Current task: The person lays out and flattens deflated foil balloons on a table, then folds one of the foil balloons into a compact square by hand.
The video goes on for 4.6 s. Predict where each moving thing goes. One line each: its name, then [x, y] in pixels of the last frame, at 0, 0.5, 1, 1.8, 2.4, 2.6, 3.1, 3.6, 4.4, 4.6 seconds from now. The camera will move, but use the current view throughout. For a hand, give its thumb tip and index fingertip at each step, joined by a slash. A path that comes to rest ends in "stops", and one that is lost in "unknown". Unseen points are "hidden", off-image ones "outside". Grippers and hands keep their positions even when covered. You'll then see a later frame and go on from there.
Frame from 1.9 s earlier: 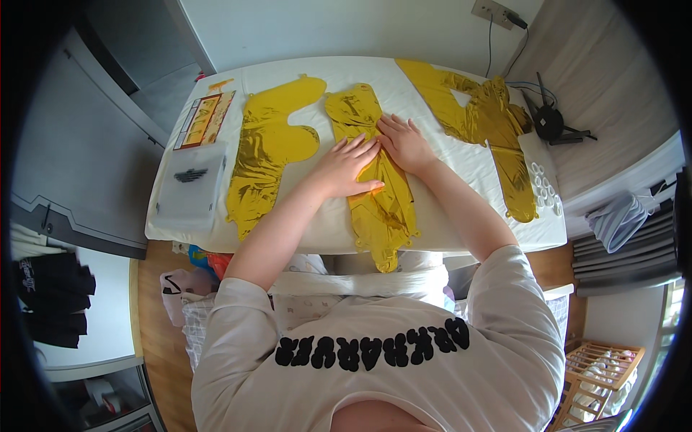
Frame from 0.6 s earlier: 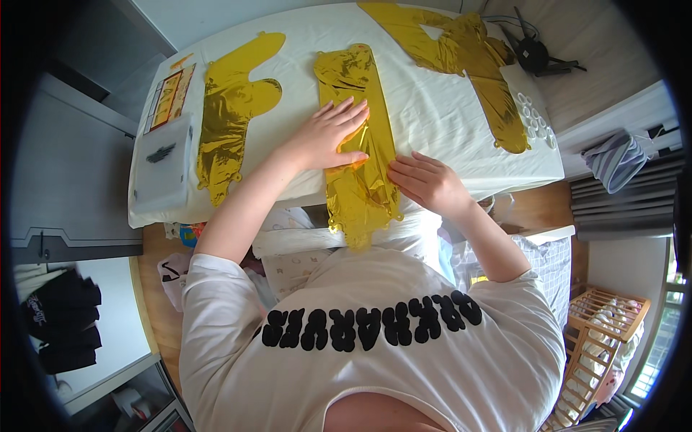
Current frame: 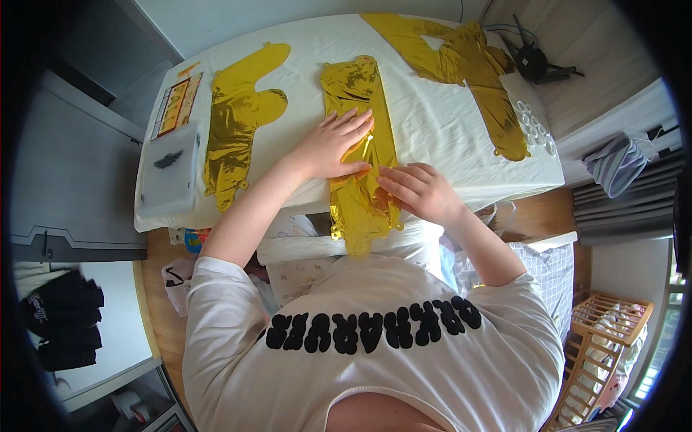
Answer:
gold foil letter balloon: [361, 153] [363, 154] [363, 152] [363, 147] [362, 136] [362, 119] stops
left hand: [366, 167]/[372, 120] [353, 183]/[364, 122] [341, 201]/[366, 190] [352, 192]/[363, 178] [352, 194]/[362, 153] [352, 172]/[350, 130] [336, 167]/[319, 133] [337, 167]/[323, 130] [381, 206]/[362, 166] [380, 205]/[362, 165]
right hand: [395, 196]/[383, 179] [398, 197]/[386, 187] [397, 197]/[383, 185] [401, 191]/[386, 178] [402, 176]/[391, 165] [395, 160]/[397, 158] [387, 148]/[391, 153] [381, 145]/[385, 155] stops

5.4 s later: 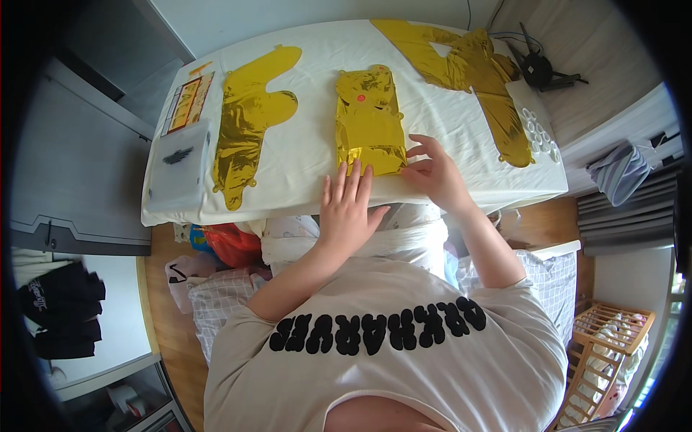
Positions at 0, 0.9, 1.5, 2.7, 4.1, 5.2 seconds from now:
left hand: [383, 207]/[368, 168] [328, 179]/[325, 152] [330, 186]/[337, 163] [339, 148]/[344, 127] [338, 159]/[341, 135] [352, 163]/[346, 123]
right hand: [407, 169]/[410, 141] [399, 182]/[393, 169] [403, 183]/[393, 170] [403, 161]/[397, 133] [403, 160]/[392, 144] [403, 191]/[401, 176]

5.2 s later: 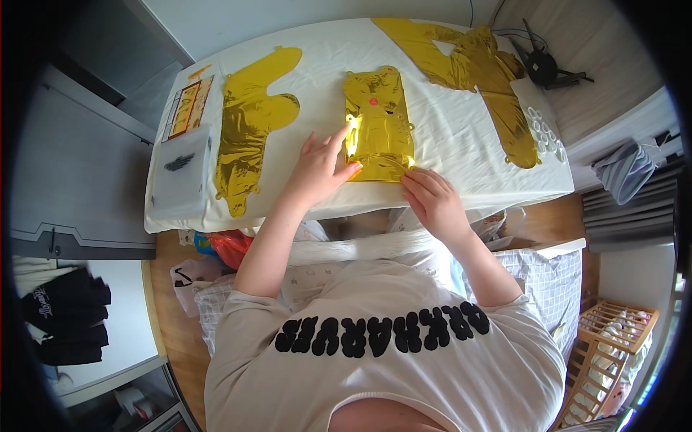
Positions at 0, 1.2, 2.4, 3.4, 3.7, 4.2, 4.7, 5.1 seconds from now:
left hand: [356, 167]/[350, 126] [360, 165]/[347, 114] [350, 180]/[348, 156] [379, 212]/[374, 173] [380, 212]/[372, 171] [343, 173]/[347, 142] [337, 145]/[348, 123] [344, 144]/[360, 116]
right hand: [409, 195]/[407, 179] [413, 166]/[413, 162] [414, 163]/[416, 142] [413, 201]/[411, 186] [413, 198]/[409, 184] [381, 168]/[374, 143] stops

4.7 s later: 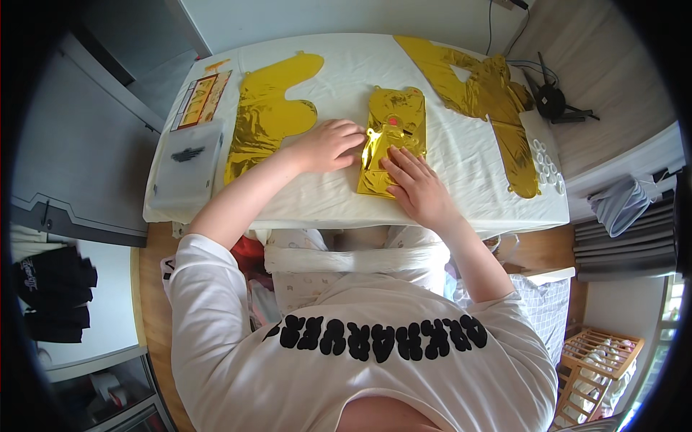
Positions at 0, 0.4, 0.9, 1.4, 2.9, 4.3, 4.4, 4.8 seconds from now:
gold foil letter balloon: [394, 140] [396, 139] [398, 140] [396, 141] [398, 140] [397, 168] [396, 179] [396, 183]
left hand: [349, 158]/[362, 138] [356, 158]/[374, 132] [369, 198]/[382, 163] [358, 227]/[369, 187] [360, 168]/[366, 144] [363, 205]/[371, 174] [362, 222]/[370, 187] [353, 244]/[371, 195]
right hand: [391, 187]/[386, 158] [391, 187]/[383, 161] [392, 187]/[385, 164] [390, 187]/[383, 164] [390, 188]/[382, 162] [419, 235]/[417, 212] [425, 235]/[416, 219] [426, 230]/[418, 216]

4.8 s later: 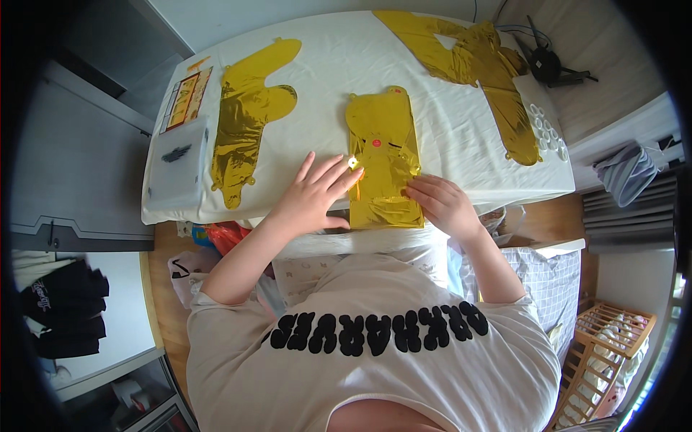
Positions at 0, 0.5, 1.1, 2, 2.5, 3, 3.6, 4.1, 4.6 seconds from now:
gold foil letter balloon: [384, 158] [384, 157] [386, 160] [387, 150] [389, 135] stops
left hand: [346, 224]/[359, 172] [348, 199]/[360, 168] [346, 197]/[363, 170] [344, 185]/[363, 169] [363, 163]/[351, 157] [360, 159]/[351, 133] [375, 142]/[379, 126] [391, 156]/[408, 124] [393, 165]/[409, 127]
right hand: [421, 204]/[409, 189] [422, 197]/[412, 187] [424, 196]/[413, 185] [424, 186]/[415, 175] [420, 156]/[425, 160] [416, 143]/[424, 128] [411, 142]/[421, 117] [427, 167]/[431, 126] [422, 182]/[417, 164]

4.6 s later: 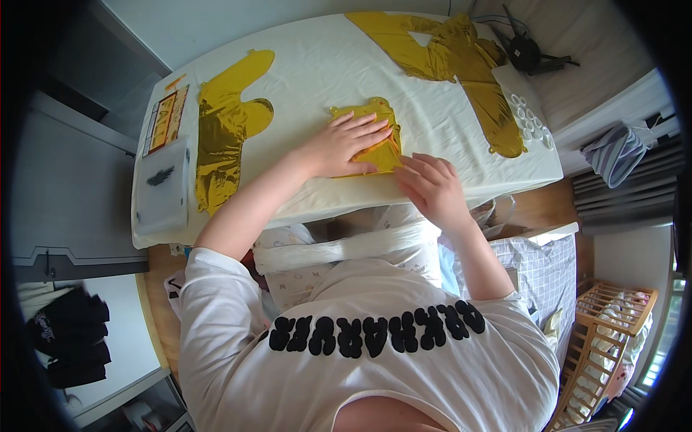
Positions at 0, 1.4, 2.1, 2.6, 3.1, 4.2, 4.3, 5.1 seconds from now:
left hand: [375, 171]/[389, 130] [343, 184]/[337, 115] [357, 156]/[347, 122] [363, 163]/[349, 123] [367, 163]/[348, 119] [369, 170]/[364, 121] [370, 177]/[374, 145] [351, 170]/[358, 167]
right hand: [405, 185]/[399, 168] [363, 160]/[364, 128] [367, 154]/[369, 125] [363, 142]/[385, 115] [372, 134]/[389, 110] [521, 421]/[505, 405] [568, 416]/[565, 425] [532, 330]/[540, 275]

